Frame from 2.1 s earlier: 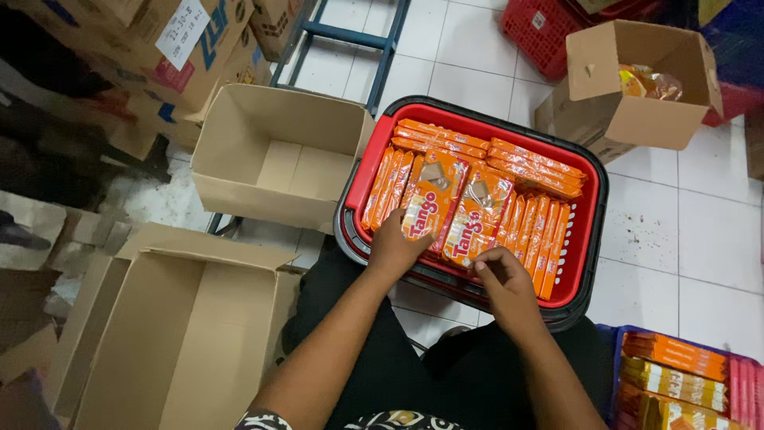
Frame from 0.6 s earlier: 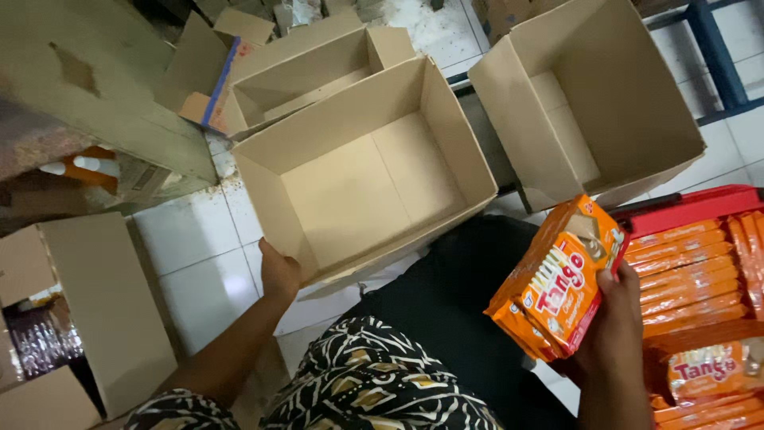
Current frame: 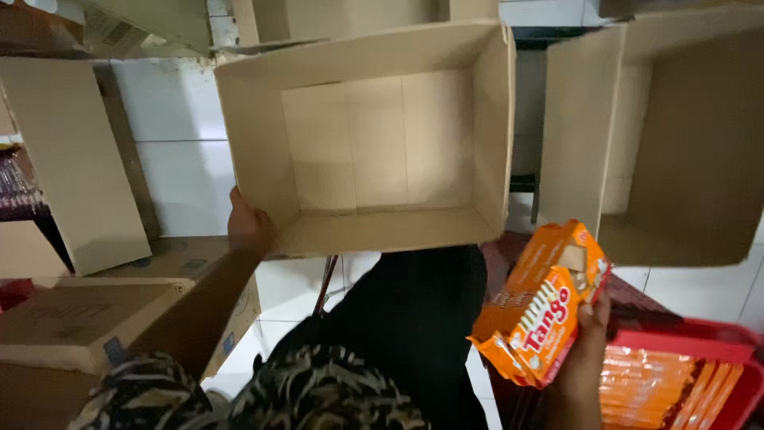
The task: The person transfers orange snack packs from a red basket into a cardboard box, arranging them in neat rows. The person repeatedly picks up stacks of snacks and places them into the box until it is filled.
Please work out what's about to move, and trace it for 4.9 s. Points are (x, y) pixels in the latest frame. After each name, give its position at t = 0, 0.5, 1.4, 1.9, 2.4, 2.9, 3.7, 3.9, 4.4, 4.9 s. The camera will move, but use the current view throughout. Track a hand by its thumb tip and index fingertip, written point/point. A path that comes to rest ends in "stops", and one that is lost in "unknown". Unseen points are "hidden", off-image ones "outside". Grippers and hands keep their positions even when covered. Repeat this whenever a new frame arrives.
large open cardboard box: (370, 143) (381, 127) (367, 134) (367, 134) (367, 134) (367, 134) (371, 148) (375, 156) (377, 173) (393, 185)
stack of orange Tango packs: (541, 305) (381, 170) (297, 171) stops
left hand: (256, 217)/(246, 195) (262, 193)/(244, 174) (255, 270)/(215, 245) (241, 358)/(246, 342) (168, 337)/(173, 343) (189, 298)/(196, 306) (246, 239)/(250, 236) (243, 238)/(248, 234) (249, 265)/(245, 247) (449, 387)/(458, 386)
right hand: (592, 282)/(601, 265) (366, 144)/(402, 112) (441, 269)/(431, 262) (395, 365)/(390, 349) (334, 345)/(339, 332) (343, 329)/(346, 326) (378, 274)/(390, 239) (391, 280)/(380, 266) (391, 288)/(383, 277) outside

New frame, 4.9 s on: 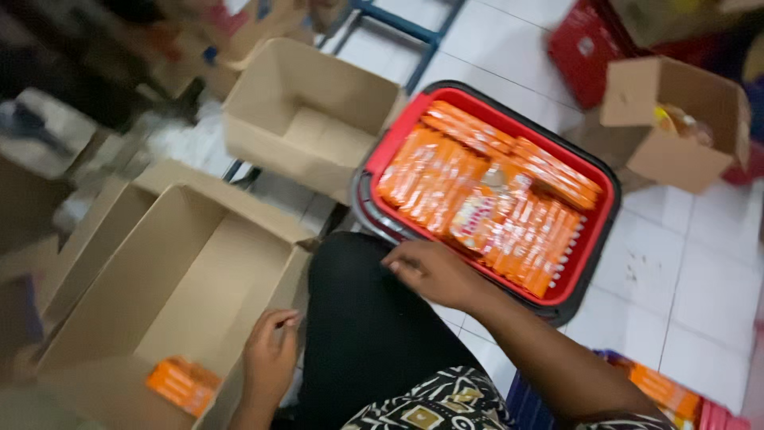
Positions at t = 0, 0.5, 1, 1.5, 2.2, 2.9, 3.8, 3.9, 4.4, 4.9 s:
stack of orange Tango packs: (487, 205) (477, 201) (450, 194) (411, 218) (185, 347) (222, 370) (213, 305) (210, 352) (202, 372) (202, 372)
left hand: (290, 329)/(298, 321) (443, 274)/(447, 232) (436, 272)/(439, 234) (236, 361)/(227, 346) outside outside (86, 423)/(89, 405) outside outside unknown
right hand: (395, 271)/(386, 269) (481, 208)/(514, 210) (476, 208)/(495, 180) (439, 241)/(419, 222) (142, 404)/(133, 353) (205, 420)/(192, 382) (165, 336)/(146, 312) (162, 375)/(149, 360) (229, 359)/(217, 357) (474, 284)/(465, 274)

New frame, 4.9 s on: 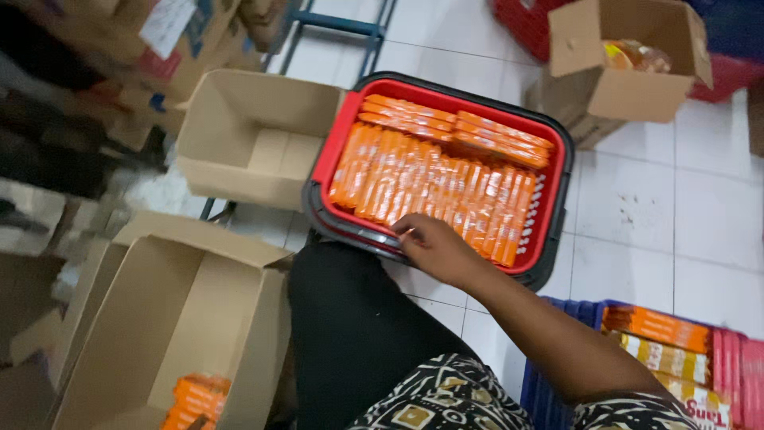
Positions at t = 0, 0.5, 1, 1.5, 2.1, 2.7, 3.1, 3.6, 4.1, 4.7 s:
stack of orange Tango packs: (510, 217) (499, 216) (500, 228) (503, 224) (506, 222) (513, 144) (384, 227) (207, 326) (183, 368) (227, 369)
right hand: (404, 246)/(396, 239) (489, 226)/(512, 202) (497, 213)/(509, 185) (489, 228)/(500, 189) (491, 228)/(501, 205) (530, 170)/(561, 129) (389, 220)/(373, 226) (168, 345)/(167, 302) (172, 391)/(151, 360) (237, 388)/(216, 368)

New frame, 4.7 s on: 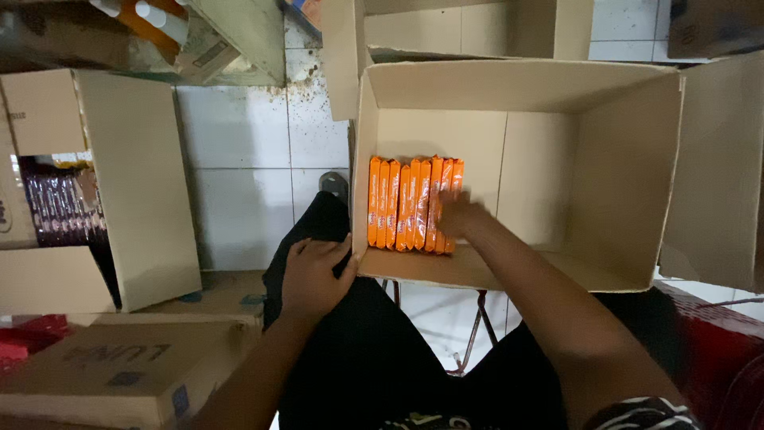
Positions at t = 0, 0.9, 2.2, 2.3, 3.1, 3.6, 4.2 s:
stack of orange Tango packs: hidden hidden outside outside outside outside (592, 299)
left hand: (358, 261)/(352, 244) (362, 261)/(356, 243) outside outside outside/(613, 423) (381, 277)/(376, 268) (373, 280)/(376, 257)
right hand: (435, 230)/(444, 193) (495, 239)/(483, 222) outside outside outside outside (639, 323)/(646, 284)

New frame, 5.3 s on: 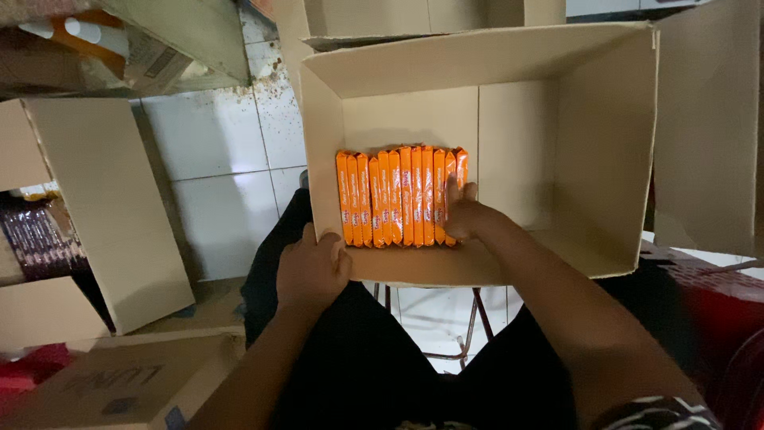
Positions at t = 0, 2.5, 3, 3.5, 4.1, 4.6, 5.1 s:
stack of orange Tango packs: (450, 196) (427, 156) stops
stack of orange Tango packs: hidden outside outside outside (567, 247) (463, 140) (449, 153)
right hand: (444, 225)/(455, 184) outside outside outside (574, 247)/(630, 200) (450, 148)/(465, 113) (446, 188)/(450, 165)

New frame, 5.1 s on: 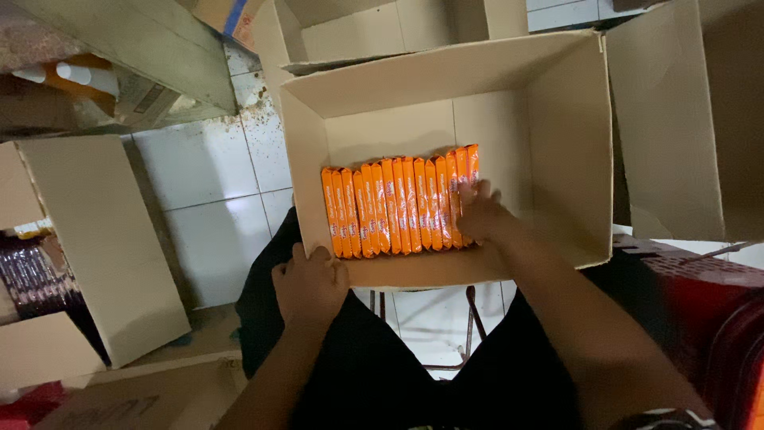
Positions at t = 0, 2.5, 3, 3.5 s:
stack of orange Tango packs: (464, 195) (480, 197) stops
stack of orange Tango packs: hidden outside outside (663, 283)
right hand: (464, 229)/(465, 205) outside outside (670, 312)/(752, 262)

